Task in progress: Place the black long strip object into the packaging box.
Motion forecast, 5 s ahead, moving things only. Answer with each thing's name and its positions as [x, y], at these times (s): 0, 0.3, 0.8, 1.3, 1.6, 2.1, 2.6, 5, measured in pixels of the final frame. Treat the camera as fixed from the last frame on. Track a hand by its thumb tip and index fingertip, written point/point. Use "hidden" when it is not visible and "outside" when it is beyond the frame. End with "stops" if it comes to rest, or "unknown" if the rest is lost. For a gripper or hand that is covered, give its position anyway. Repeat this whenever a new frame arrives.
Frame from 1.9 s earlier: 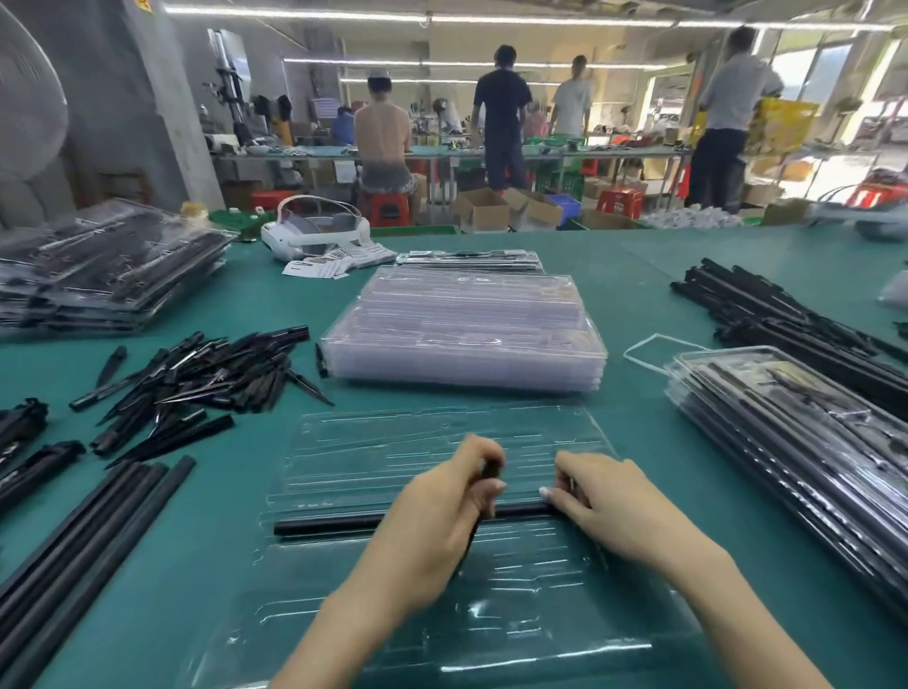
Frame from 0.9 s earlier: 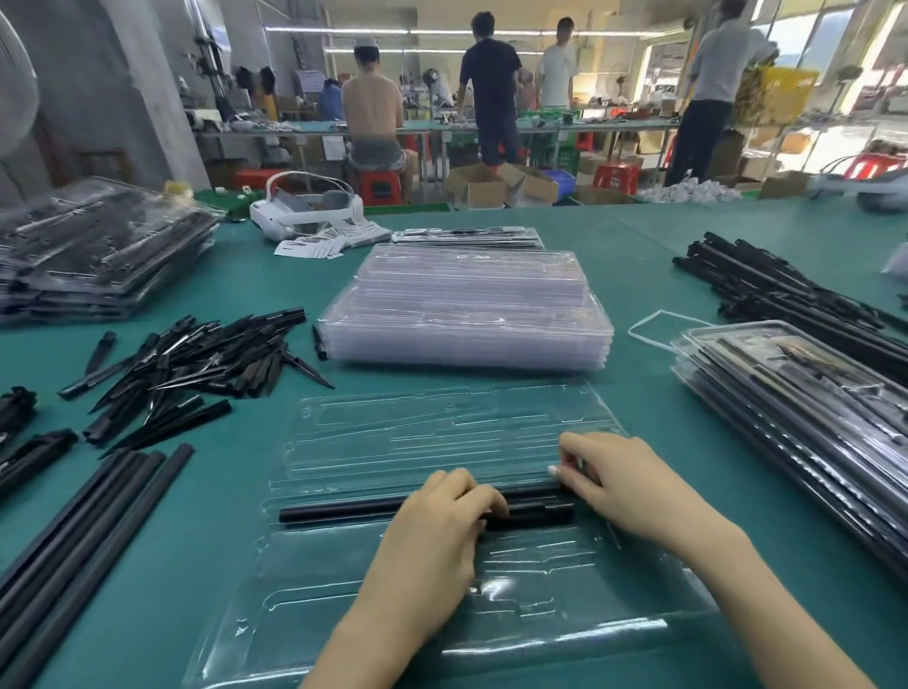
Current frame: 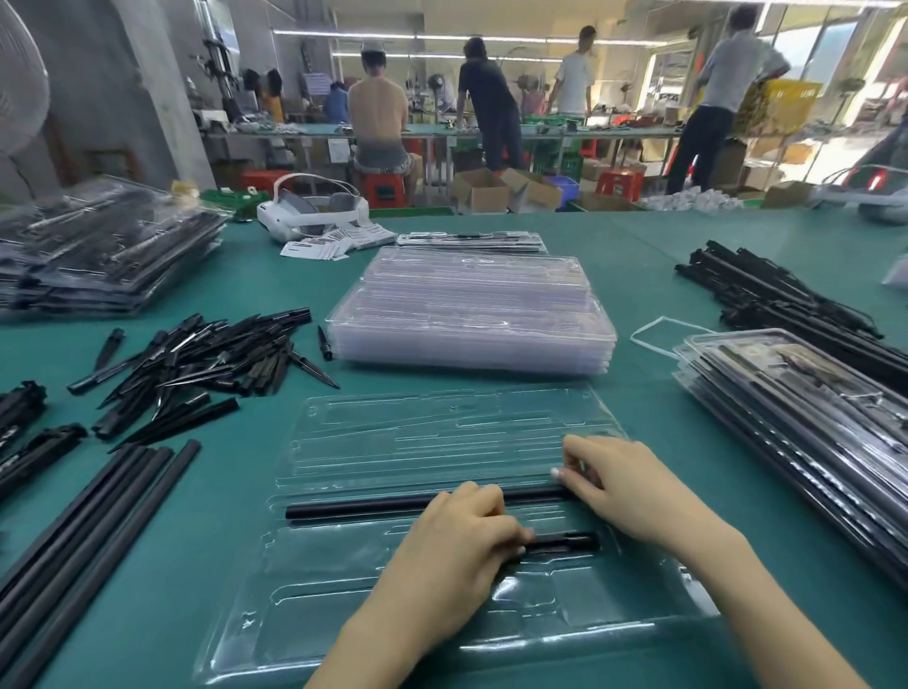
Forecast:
left hand: [534, 528]/[541, 525] [516, 586]/[554, 564] [532, 540]/[565, 522] [399, 452]/[402, 393] [19, 496]/[23, 488] outside outside unknown
right hand: [549, 464]/[573, 471] [549, 465]/[573, 471] [549, 463]/[574, 472] [519, 467]/[549, 493] [448, 519]/[473, 538] [451, 527]/[462, 539] [125, 662]/[130, 658] unknown

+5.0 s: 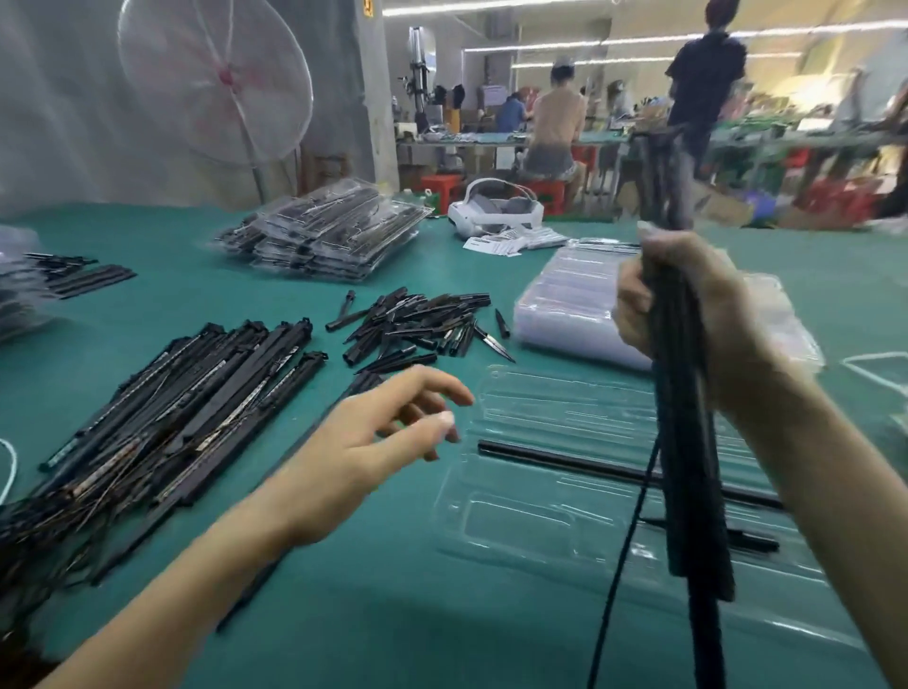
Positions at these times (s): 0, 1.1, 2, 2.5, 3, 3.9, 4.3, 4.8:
black folding LED strip light with cable: hidden [767, 432] [632, 380] [612, 446] [646, 424] [639, 459] [644, 475] [659, 480]

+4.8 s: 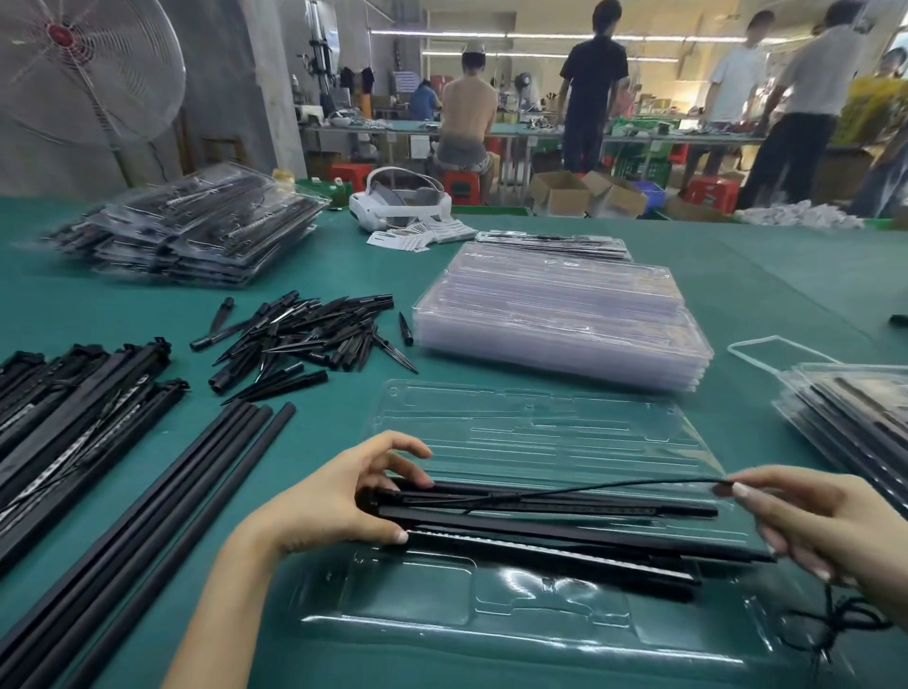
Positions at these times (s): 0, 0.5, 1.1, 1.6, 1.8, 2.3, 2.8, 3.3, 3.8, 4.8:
black folding LED strip light with cable: [553, 533] [556, 539] [548, 508] [545, 529] [541, 527] [540, 536] [541, 542] [521, 536] [521, 539] [533, 535]
left hand: [404, 539]/[429, 459] [407, 527]/[437, 482] [411, 508]/[439, 471] [405, 521]/[433, 494] [430, 539]/[429, 509] [429, 545]/[421, 529] [436, 516]/[411, 505] [345, 493]/[381, 479] [385, 510]/[393, 486] [380, 518]/[352, 470]
right hand: [741, 491]/[713, 487] [752, 482]/[717, 476] [724, 482]/[730, 480] [703, 497]/[710, 513] [699, 502]/[710, 527] [688, 507]/[729, 550] [734, 565]/[817, 613] [721, 552]/[795, 608] [727, 544]/[776, 599] [361, 490]/[384, 486]

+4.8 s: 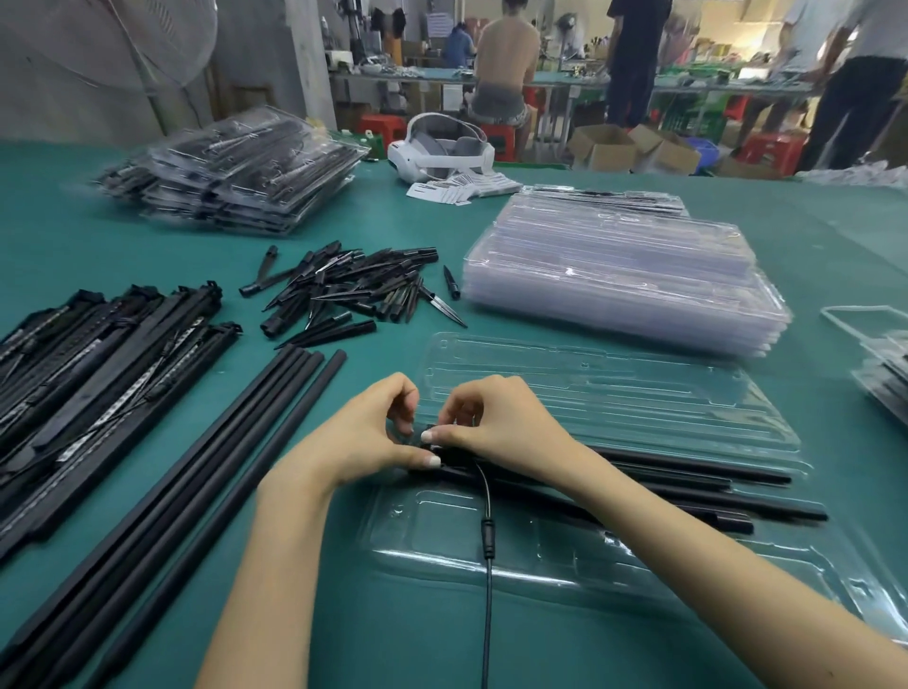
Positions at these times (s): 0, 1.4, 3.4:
left hand: [437, 465]/[410, 417] [452, 440]/[483, 424] [541, 432]/[588, 448]
right hand: [419, 436]/[441, 435] [460, 528]/[536, 576] unknown

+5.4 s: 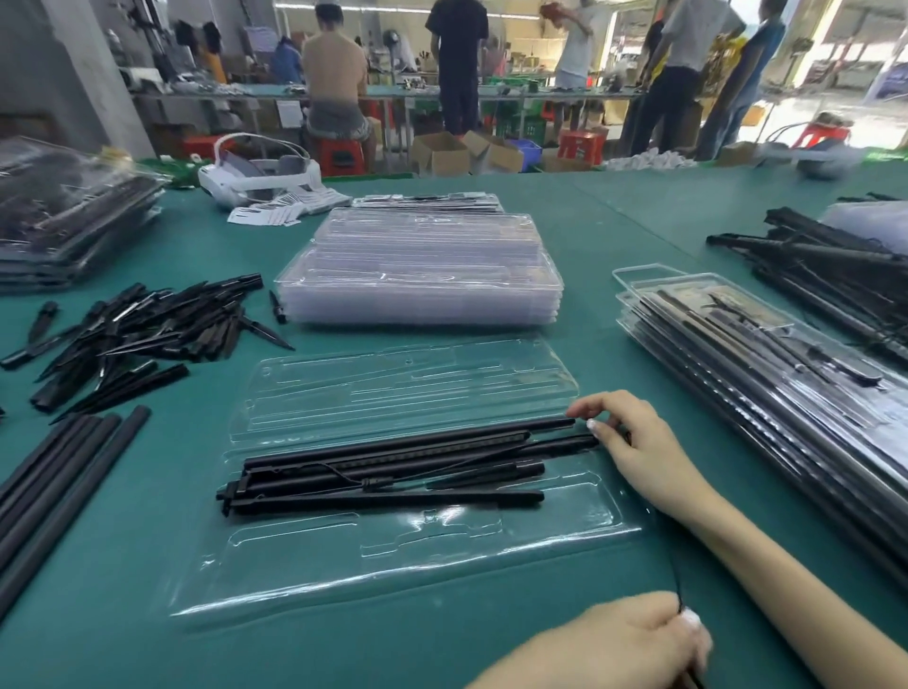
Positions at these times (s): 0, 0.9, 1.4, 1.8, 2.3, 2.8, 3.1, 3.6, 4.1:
left hand: [618, 596]/[611, 645] [377, 617]/[402, 563] [364, 423]/[353, 423] [405, 569]/[399, 561] [448, 543]/[454, 514] [462, 524]/[477, 496] [460, 529]/[462, 514] [456, 543]/[459, 528] [511, 508]/[508, 429]
right hand: [590, 425]/[566, 419] [591, 427]/[570, 429] [591, 427]/[570, 431] [591, 428]/[571, 430] [591, 428]/[571, 431] [591, 426]/[572, 431] [591, 425]/[572, 430] [622, 404]/[599, 400] [659, 469]/[624, 433]

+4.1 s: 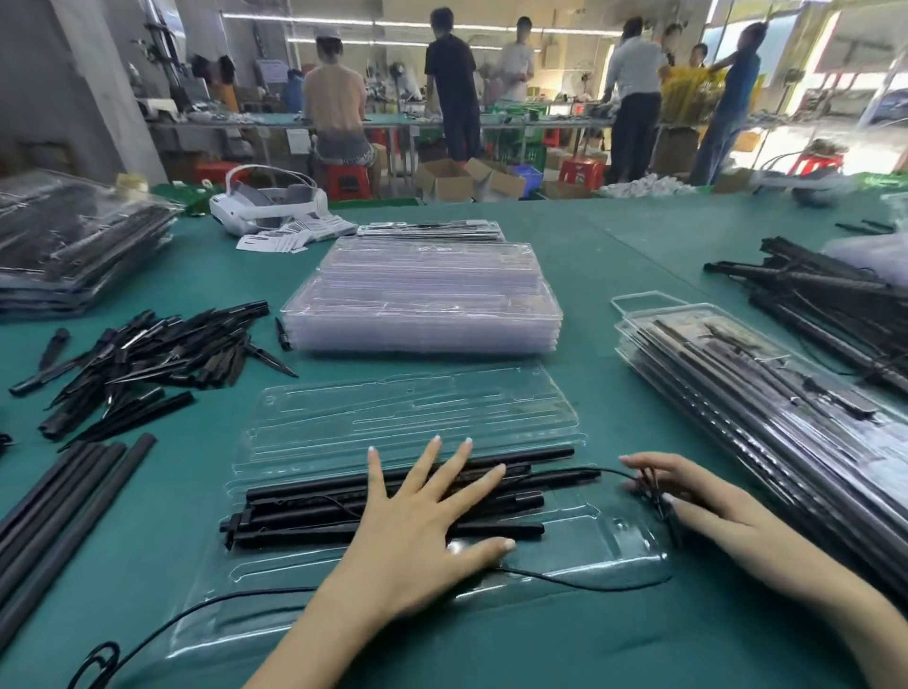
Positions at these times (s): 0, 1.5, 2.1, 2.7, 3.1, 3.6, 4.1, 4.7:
left hand: [510, 542]/[508, 461] [459, 566]/[451, 451] [461, 546]/[501, 518] [462, 548]/[496, 508] [460, 545]/[498, 504] [507, 551]/[541, 494] [535, 588]/[546, 507] [534, 570]/[547, 500]
right hand: [658, 502]/[622, 465] [689, 466]/[643, 443] [661, 443]/[631, 446] [592, 419]/[586, 402] [623, 438]/[603, 437] [627, 460]/[610, 449] [603, 499]/[604, 497] [558, 555]/[541, 534]

